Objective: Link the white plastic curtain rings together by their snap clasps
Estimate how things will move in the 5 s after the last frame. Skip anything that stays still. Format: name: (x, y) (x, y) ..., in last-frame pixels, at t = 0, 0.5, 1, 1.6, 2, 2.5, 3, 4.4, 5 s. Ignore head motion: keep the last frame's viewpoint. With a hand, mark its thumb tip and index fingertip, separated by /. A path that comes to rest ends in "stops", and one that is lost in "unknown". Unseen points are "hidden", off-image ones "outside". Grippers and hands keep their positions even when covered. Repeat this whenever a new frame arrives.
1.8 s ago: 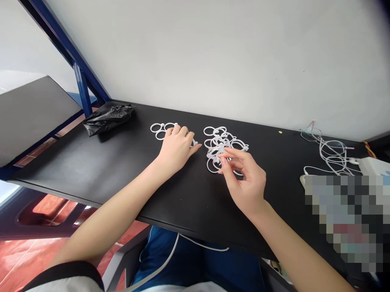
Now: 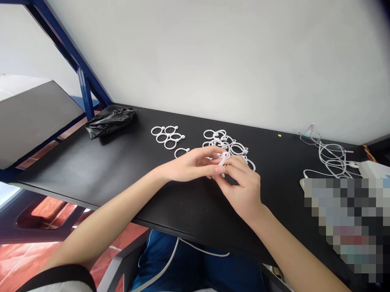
white plastic curtain ring: (223, 160) (221, 162) (221, 163) (208, 158) (205, 160) (203, 161) (202, 164) stops
left hand: (224, 168)/(231, 160) (222, 175)/(233, 162) (221, 174)/(233, 158) (222, 167)/(224, 155) (225, 180)/(221, 155) (226, 174)/(212, 160) stops
right hand: (215, 167)/(210, 171) (227, 166)/(229, 156) (227, 163)/(226, 159) (223, 165)/(223, 160) (219, 172)/(219, 167) (222, 171)/(218, 166) (221, 172)/(217, 167) (220, 174)/(217, 170) (219, 173)/(216, 170)

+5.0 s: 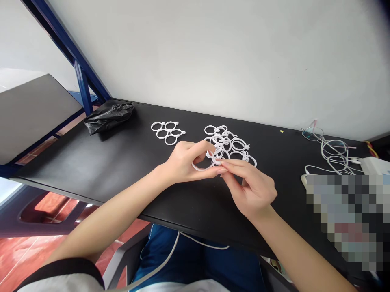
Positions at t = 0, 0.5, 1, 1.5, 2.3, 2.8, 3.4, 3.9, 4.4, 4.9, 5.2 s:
white plastic curtain ring: (204, 161) (203, 158) (189, 149) (186, 156) hidden hidden hidden hidden hidden hidden hidden
white plastic curtain ring: hidden hidden (219, 162) (220, 160) (220, 155) (215, 157) (209, 155) (211, 154) (211, 152) stops
left hand: (228, 172)/(212, 158) (221, 160)/(208, 154) (198, 153)/(185, 147) (197, 146)/(190, 140) (216, 161)/(214, 145) (222, 162)/(218, 149) (220, 164)/(215, 143) stops
right hand: (221, 169)/(218, 166) (222, 165)/(216, 163) (217, 167)/(214, 165) (218, 163)/(215, 162) (227, 152)/(227, 149) (225, 157)/(221, 153) (224, 164)/(221, 160) (225, 164)/(222, 158) stops

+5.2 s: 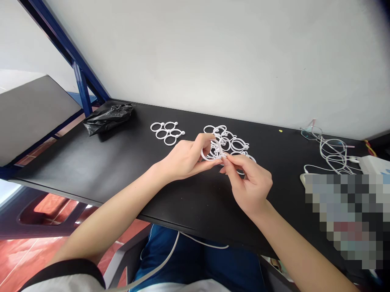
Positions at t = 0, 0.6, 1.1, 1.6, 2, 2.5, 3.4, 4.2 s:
white plastic curtain ring: (211, 151) (211, 152) (211, 152) (211, 152) (211, 153) (211, 153) (215, 160) (190, 141)
left hand: (221, 162)/(216, 141) (221, 162)/(216, 143) (222, 163)/(215, 144) (221, 162)/(215, 145) (223, 163)/(215, 145) (221, 164)/(214, 146) (230, 177)/(222, 147) (195, 142)/(188, 137)
right hand: (224, 161)/(222, 159) (225, 162)/(221, 161) (225, 162)/(220, 162) (225, 162)/(220, 163) (224, 163)/(220, 163) (224, 164)/(221, 164) (227, 168)/(229, 159) (213, 167)/(207, 165)

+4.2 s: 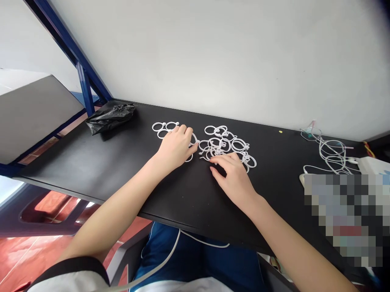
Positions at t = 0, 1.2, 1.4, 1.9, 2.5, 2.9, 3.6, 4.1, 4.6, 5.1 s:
white plastic curtain ring: hidden (215, 154) (216, 155) (220, 153) (225, 149) (225, 143) (225, 150) (224, 145) (216, 145) (219, 147)
white plastic curtain ring: hidden hidden (223, 163) (226, 160) (230, 159) (232, 150) (232, 157) (229, 150) (230, 172) (230, 172)
white plastic curtain ring: hidden hidden hidden (228, 152) (230, 150) (231, 145) (230, 151) (230, 143) (221, 147) (216, 156)
left hand: (197, 142)/(189, 136) (209, 159)/(213, 156) (212, 159)/(212, 157) (217, 157)/(220, 151) (227, 156)/(217, 153) (224, 146)/(214, 147) (229, 149)/(217, 152) (222, 144)/(220, 148) (220, 141)/(219, 143) (222, 141)/(222, 147)
right hand: (215, 166)/(208, 164) (221, 160)/(215, 160) (224, 155)/(222, 154) (232, 147)/(238, 144) (236, 148)/(232, 138) (238, 143)/(241, 142) (241, 148)/(230, 140) (240, 143)/(241, 139) (246, 140)/(243, 139) (222, 155)/(224, 158)

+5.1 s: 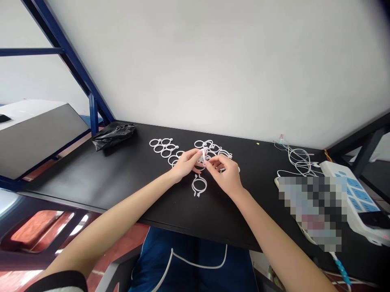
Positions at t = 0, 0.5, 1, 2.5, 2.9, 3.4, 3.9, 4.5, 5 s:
white plastic curtain ring: (199, 185) (207, 175) (215, 167) (217, 170) stops
white plastic curtain ring: (202, 163) (202, 164) (205, 158) (221, 156) (217, 154) (219, 152) (228, 149) (225, 154) (227, 154)
left hand: (205, 151)/(207, 156) (205, 156)/(206, 159) (201, 148)/(194, 163) (197, 145)/(203, 156) (201, 147)/(206, 157) (204, 150)/(216, 160) (207, 154)/(216, 159) (212, 161)/(215, 164) (215, 165)/(217, 171)
right hand: (205, 162)/(208, 165) (206, 174)/(204, 171) (213, 165)/(209, 163) (219, 150)/(220, 151) (222, 147)/(223, 148) (218, 150)/(214, 151) (225, 150)/(226, 146) (221, 156)/(221, 152) (225, 152)/(223, 151)

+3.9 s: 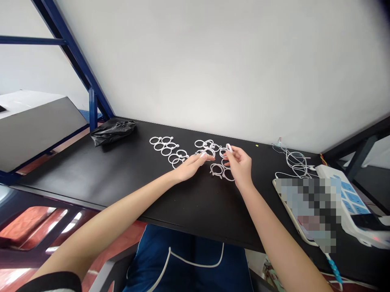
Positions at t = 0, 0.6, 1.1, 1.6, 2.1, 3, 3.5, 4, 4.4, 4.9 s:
white plastic curtain ring: (206, 153) (204, 156) (207, 161) (209, 160) (210, 157) (203, 165) (205, 163) (206, 164) (205, 164) (203, 165)
left hand: (208, 153)/(216, 159) (213, 161)/(215, 164) (216, 165)/(217, 171) (213, 166)/(213, 169) (209, 167)/(207, 168) (212, 167)/(206, 166) (211, 166)/(210, 161) (211, 171)/(215, 157) (211, 171)/(214, 156) (211, 171)/(210, 165)
right hand: (225, 150)/(226, 147) (221, 156)/(221, 153) (226, 152)/(223, 152) (218, 157)/(217, 153) (212, 160)/(213, 151) (205, 166)/(204, 165) (207, 165)/(206, 160) (207, 165)/(206, 162) (206, 166)/(204, 165) (210, 163)/(206, 161)

